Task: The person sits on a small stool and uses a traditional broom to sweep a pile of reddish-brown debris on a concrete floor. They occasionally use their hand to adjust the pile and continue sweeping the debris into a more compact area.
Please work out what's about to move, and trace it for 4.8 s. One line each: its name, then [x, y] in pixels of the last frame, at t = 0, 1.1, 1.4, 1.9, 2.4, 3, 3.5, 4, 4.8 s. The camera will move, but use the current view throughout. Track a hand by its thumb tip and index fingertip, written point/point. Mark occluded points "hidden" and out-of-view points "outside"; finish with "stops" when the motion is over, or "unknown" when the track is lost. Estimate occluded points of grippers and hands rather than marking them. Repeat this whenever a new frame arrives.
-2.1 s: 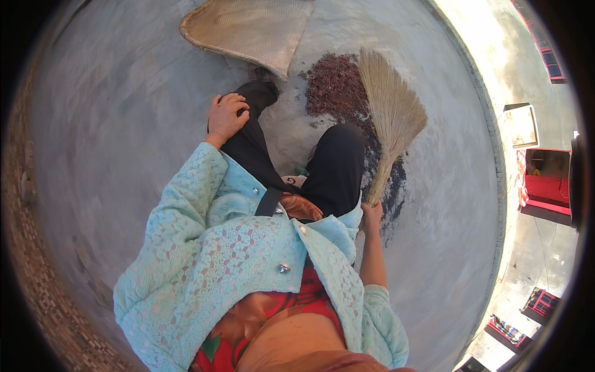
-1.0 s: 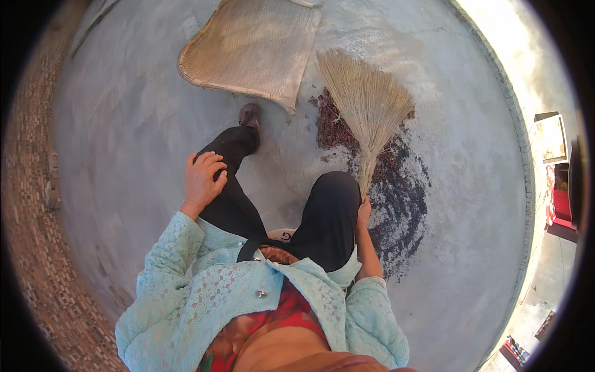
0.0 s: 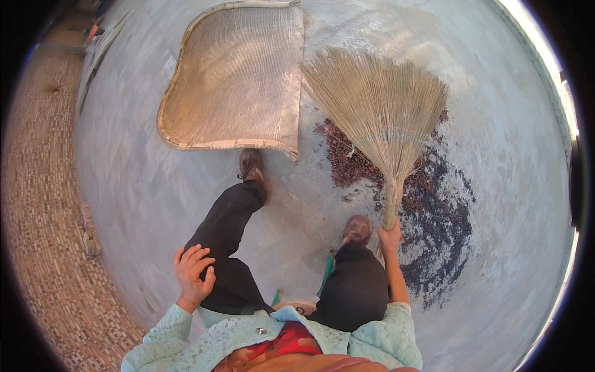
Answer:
straw hand broom: [386, 132] [398, 133] [419, 128] [391, 132] [367, 125] [366, 128] [382, 119] [358, 122] [375, 112]
right hand: [380, 226]/[389, 218] [388, 221]/[397, 216] [404, 205]/[411, 200] [382, 221]/[390, 215] [373, 221]/[383, 212] [378, 213]/[387, 205] [383, 210]/[392, 202] [369, 220]/[379, 212] [380, 207]/[389, 197]

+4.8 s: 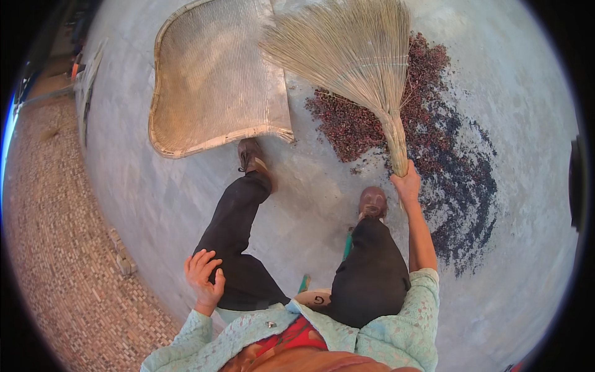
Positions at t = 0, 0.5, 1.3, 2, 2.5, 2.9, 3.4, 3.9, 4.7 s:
straw hand broom: [368, 73] [390, 68] [414, 78] [362, 81] [371, 78] [376, 75] [389, 80] [355, 97] [360, 101]
woven winnowing basket: [219, 80] [219, 80] [219, 80] [219, 80] [219, 80] [219, 80] [219, 80] [219, 80] [219, 92]
left hand: [219, 271]/[219, 263] [219, 269]/[219, 262] [220, 268]/[220, 260] [219, 270]/[219, 262] [219, 269]/[218, 261] [219, 270]/[218, 262] [219, 269]/[219, 261] [221, 270]/[220, 262] [285, 158]/[295, 146]
right hand: [394, 175]/[402, 162] [397, 169]/[407, 162] [410, 177]/[416, 169] [388, 183]/[395, 172] [392, 177]/[401, 167] [390, 175]/[400, 166] [401, 169]/[410, 162] [385, 191]/[393, 183] [389, 193]/[398, 182]

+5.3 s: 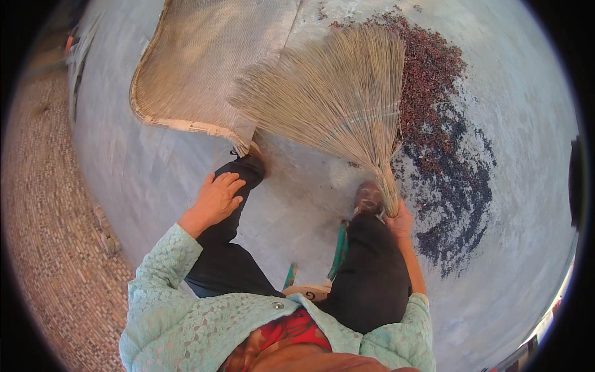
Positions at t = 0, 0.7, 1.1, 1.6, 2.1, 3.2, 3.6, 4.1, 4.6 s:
straw hand broom: [353, 112] [362, 111] [376, 101] [379, 76] [401, 70] [354, 87] [370, 79] [373, 72] [388, 76]
left hand: [241, 198]/[244, 183] [261, 230]/[262, 215] stops
right hand: [387, 213]/[396, 204] [387, 209]/[397, 200] [390, 200]/[400, 192] [392, 182]/[401, 173] [401, 174]/[411, 166] [381, 189]/[391, 179] [392, 184]/[401, 174] [394, 164]/[404, 156] [399, 177]/[407, 167]

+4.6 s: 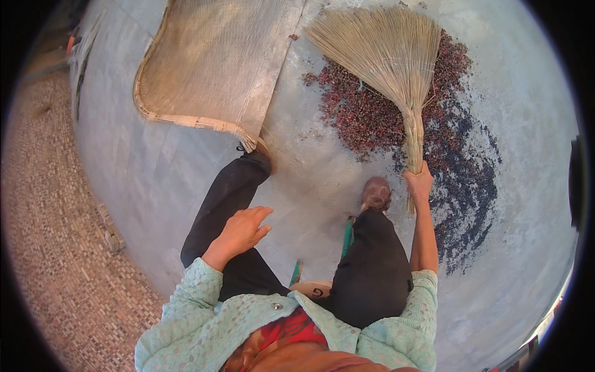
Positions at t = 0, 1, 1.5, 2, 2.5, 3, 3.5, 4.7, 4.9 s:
straw hand broom: [395, 73] [367, 107] [436, 108] [485, 151] [477, 134] stops
pile of reddish-brown debris: [381, 110] [381, 110] [381, 110] [381, 110] [381, 110] [381, 110] [381, 110] [379, 84] [377, 84]
small clump of brown debris: hidden [267, 49] [267, 49] [267, 49] [267, 49] [267, 49] [340, 75] hidden hidden
left hand: [268, 228]/[270, 211] [270, 228]/[272, 210] [270, 228]/[272, 210] [270, 229]/[272, 211] [257, 196]/[233, 172] [267, 188]/[247, 162] [267, 186]/[247, 162] [260, 184]/[242, 165] [259, 185]/[242, 165]
right hand: [405, 174]/[414, 164] [398, 210]/[406, 201] [420, 215]/[427, 211] [439, 215]/[456, 215] [407, 163]/[413, 147] [291, 62]/[272, 53] [343, 81]/[336, 71] [389, 111]/[391, 97] [400, 105]/[409, 89]

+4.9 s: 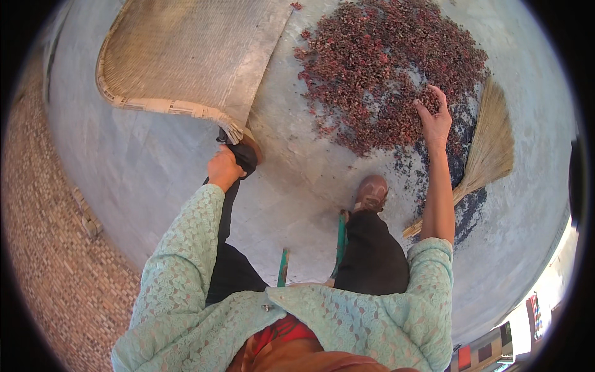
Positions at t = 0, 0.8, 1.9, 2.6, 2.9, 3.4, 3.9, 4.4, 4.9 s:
right hand: [413, 103]/[425, 88] [356, 143]/[345, 117] [368, 115]/[379, 91] [348, 109]/[337, 86] [372, 81]/[366, 58] [361, 70]/[349, 57] [402, 98]/[422, 71] [349, 115]/[341, 73] [398, 108]/[413, 87]

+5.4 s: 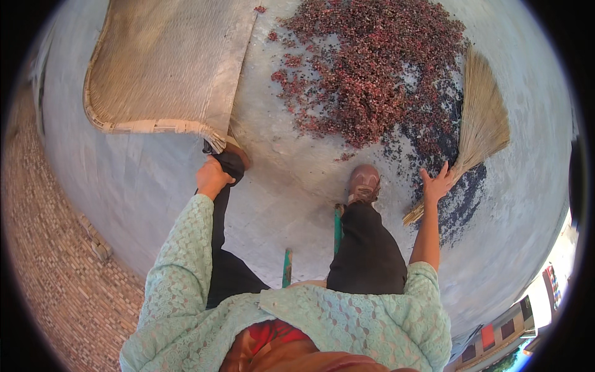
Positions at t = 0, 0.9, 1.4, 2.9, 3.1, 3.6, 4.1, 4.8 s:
straw hand broom: [481, 128] [473, 151] [427, 202] [470, 272] [477, 252] [506, 122] [441, 129] [505, 204]
left hand: [234, 181]/[213, 162] [232, 182]/[209, 161] [228, 205]/[212, 171] [199, 259]/[193, 256] stops
right hand: [423, 170]/[449, 162] [421, 214]/[426, 215] [391, 256]/[404, 252] [430, 270]/[440, 261] [430, 259]/[454, 234] [457, 150]/[471, 138] [401, 182]/[431, 149] [428, 255]/[454, 217]

